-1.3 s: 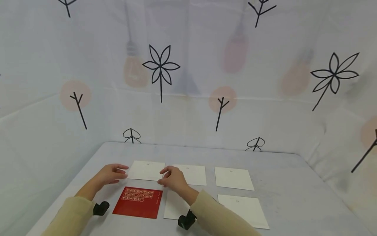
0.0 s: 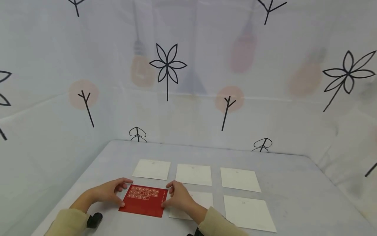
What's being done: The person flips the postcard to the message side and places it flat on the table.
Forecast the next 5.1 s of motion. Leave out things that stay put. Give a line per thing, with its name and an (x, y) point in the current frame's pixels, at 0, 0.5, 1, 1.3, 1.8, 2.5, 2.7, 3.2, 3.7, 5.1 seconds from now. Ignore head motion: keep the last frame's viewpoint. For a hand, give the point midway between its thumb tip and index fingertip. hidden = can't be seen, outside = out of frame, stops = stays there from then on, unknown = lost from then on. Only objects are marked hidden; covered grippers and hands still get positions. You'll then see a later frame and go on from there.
red postcard with white back: (143, 201) (143, 201) (143, 201) (143, 200) (143, 198) (142, 192) (142, 189) (141, 184) (141, 187) hidden
left hand: (133, 195) (133, 196) (132, 194) (132, 194) (132, 192) (130, 188) (129, 187) (126, 184) (125, 188) unknown
right hand: (168, 198) (169, 200) (169, 199) (169, 198) (169, 197) (167, 195) (166, 193) (165, 185) (165, 187) unknown

